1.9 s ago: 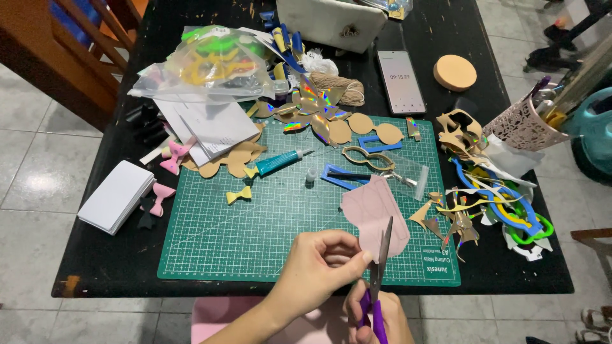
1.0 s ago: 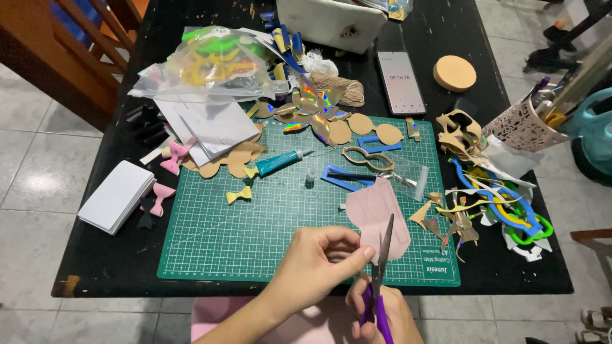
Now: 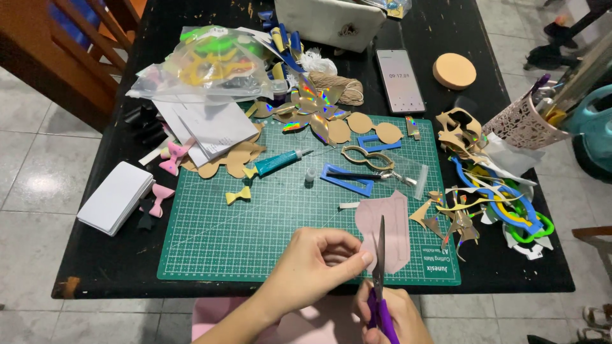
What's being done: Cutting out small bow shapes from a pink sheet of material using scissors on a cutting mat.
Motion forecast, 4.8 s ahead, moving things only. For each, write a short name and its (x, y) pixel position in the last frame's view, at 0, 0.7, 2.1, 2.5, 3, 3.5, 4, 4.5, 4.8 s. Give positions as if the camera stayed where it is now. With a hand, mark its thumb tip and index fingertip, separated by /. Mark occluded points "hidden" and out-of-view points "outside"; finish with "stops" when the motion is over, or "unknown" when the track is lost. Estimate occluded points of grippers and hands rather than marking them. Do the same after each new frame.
pink sheet with traced outlines: (384, 231) (390, 243) (399, 256) (399, 258) (393, 250) (390, 248) stops
right hand: (368, 332)/(370, 321) (373, 335)/(371, 323) (388, 335)/(385, 325) (380, 336)/(386, 326) (367, 331)/(363, 320) (365, 327)/(360, 317) (360, 328)/(360, 319) (370, 326)/(358, 315) (369, 325)/(355, 312)

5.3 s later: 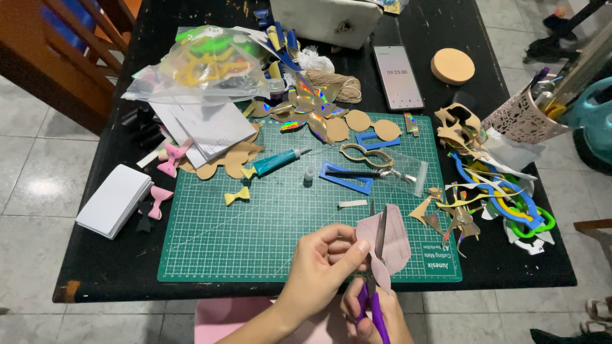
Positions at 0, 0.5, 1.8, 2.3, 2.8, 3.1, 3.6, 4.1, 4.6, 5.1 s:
purple-handled scissors: (372, 284) (374, 283) (378, 285) (380, 287) (381, 289) (379, 288) (379, 287) (364, 283) (342, 264) (401, 265)
pink sheet with traced outlines: (385, 240) (387, 246) (390, 255) (393, 262) (390, 263) (388, 264) (387, 264) (375, 252) (337, 239) (337, 239)
narrow pink bow cutout: hidden hidden hidden hidden hidden hidden hidden (360, 277) (309, 247) (282, 218)
left hand: (367, 247)/(366, 247) (368, 251)/(363, 256) (368, 249)/(367, 260) (368, 255)/(365, 264) (372, 255)/(370, 264) (368, 255)/(368, 264) (366, 256)/(366, 263) (359, 256)/(357, 264) (310, 229)/(309, 237) (339, 261)/(315, 239)
right hand: (365, 321)/(359, 316) (373, 329)/(360, 313) (382, 328)/(373, 325) (381, 329)/(378, 325) (388, 333)/(375, 322) (383, 333)/(377, 323) (377, 335)/(377, 324) (360, 324)/(363, 324) (326, 286)/(334, 297) (390, 287)/(389, 297)

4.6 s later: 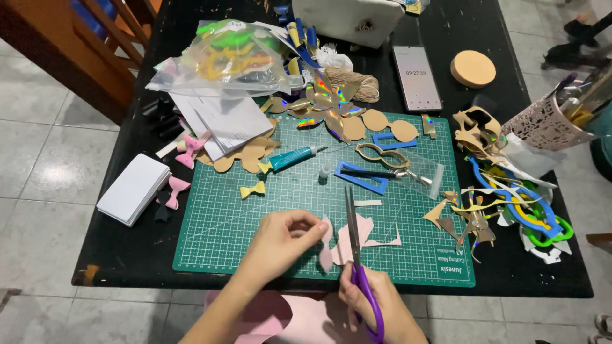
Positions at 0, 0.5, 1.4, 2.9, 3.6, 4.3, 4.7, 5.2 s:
purple-handled scissors: (357, 263) (416, 266) (410, 273) (375, 291) (378, 295) (381, 296) stops
pink sheet with traced outlines: (351, 239) (351, 239) (364, 230) (365, 213) (369, 217) (370, 219) (370, 226) (371, 226)
narrow pink bow cutout: (326, 244) (301, 219) stops
thin L-shaped pink scrap: (391, 242) (391, 242) (407, 246) (427, 249) stops
left hand: (327, 226)/(325, 234) (352, 260)/(329, 237) (356, 257)/(342, 249) (366, 247)/(360, 255) (371, 252)/(366, 261) (375, 255)/(368, 264) (381, 261)/(374, 270) (381, 261)/(374, 269)
right hand: (341, 283)/(347, 295) (406, 288)/(402, 299) (382, 284)/(407, 287) (365, 333)/(362, 318) (365, 339)/(364, 319) (365, 339)/(369, 324) (382, 342)/(368, 327) (380, 343)/(369, 328)

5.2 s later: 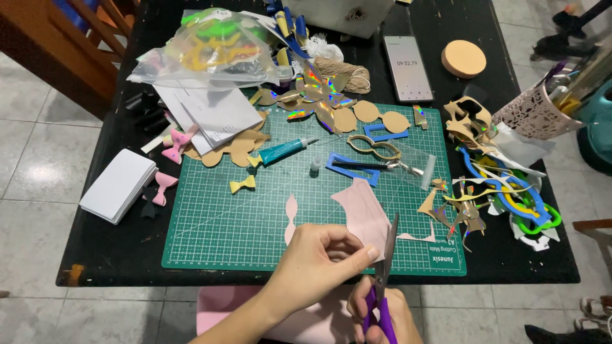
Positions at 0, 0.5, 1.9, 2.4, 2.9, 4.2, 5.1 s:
pink sheet with traced outlines: (365, 217) (366, 219) (378, 229) (379, 233) (389, 239) (384, 245) (383, 247)
left hand: (376, 251)/(369, 260) (378, 248)/(344, 265) (374, 252)/(367, 265) (374, 255)/(364, 270) (375, 258)/(371, 270) (375, 248)/(371, 255) (377, 251)/(372, 258)
right hand: (376, 333)/(365, 319) (375, 333)/(365, 313) (387, 333)/(368, 316) (384, 334)/(376, 324) (391, 334)/(377, 317) (388, 334)/(380, 324) (372, 332)/(364, 317)

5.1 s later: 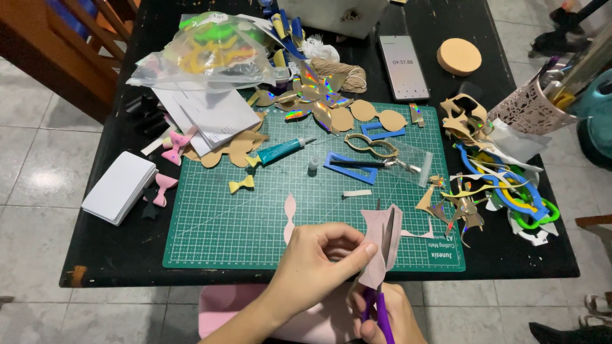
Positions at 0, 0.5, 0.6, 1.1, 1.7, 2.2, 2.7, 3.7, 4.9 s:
purple-handled scissors: (379, 282) (380, 282) (381, 280) (382, 280) (386, 281) (389, 280) (389, 281) (392, 284) (392, 287)
pink sheet with traced outlines: (380, 244) (384, 245) (386, 245) (384, 246) (385, 249) (379, 252) (377, 257) (375, 262) (366, 272)
left hand: (374, 248)/(369, 255) (378, 240)/(365, 249) (379, 241)/(369, 250) (379, 242)/(369, 253) (380, 245)/(367, 260) (378, 245)/(369, 253) (377, 248)/(366, 261) (379, 252)/(376, 261) (375, 257)/(372, 268)
right hand: (370, 328)/(364, 314) (371, 324)/(362, 308) (374, 324)/(355, 291) (375, 326)/(359, 306) (384, 324)/(357, 295) (383, 324)/(376, 319) (386, 328)/(373, 320) (393, 332)/(389, 325) (396, 333)/(395, 325)

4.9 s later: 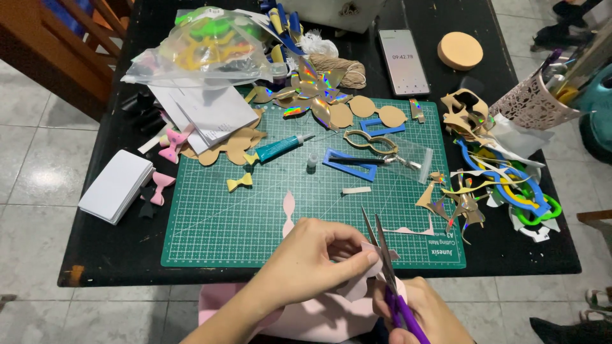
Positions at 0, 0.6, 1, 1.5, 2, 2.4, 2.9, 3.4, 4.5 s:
purple-handled scissors: (392, 286) (385, 275) (387, 266) (414, 243) (424, 240) (388, 280) (377, 277) (379, 279) (383, 277)
pink sheet with traced outlines: (365, 270) (372, 259) (375, 258) (359, 258) (378, 214) (360, 196) (373, 201) (377, 200) (371, 208)
wavy pink offcut: hidden hidden (398, 269) (399, 236) stops
left hand: (375, 256)/(372, 266) (378, 240)/(378, 247) (382, 236)/(379, 241) (374, 265)/(371, 255) (371, 243)/(369, 240) (360, 223)/(359, 228) (372, 234)/(367, 241) (377, 235)/(371, 242) (381, 242)/(374, 248)
right hand: (396, 333)/(395, 323) (379, 318)/(372, 309) (369, 294)/(367, 293) (376, 249)/(380, 249) (383, 246)/(383, 252) (374, 317)/(366, 309) (361, 315)/(363, 303) (364, 315)/(366, 304) (376, 318)/(362, 305)

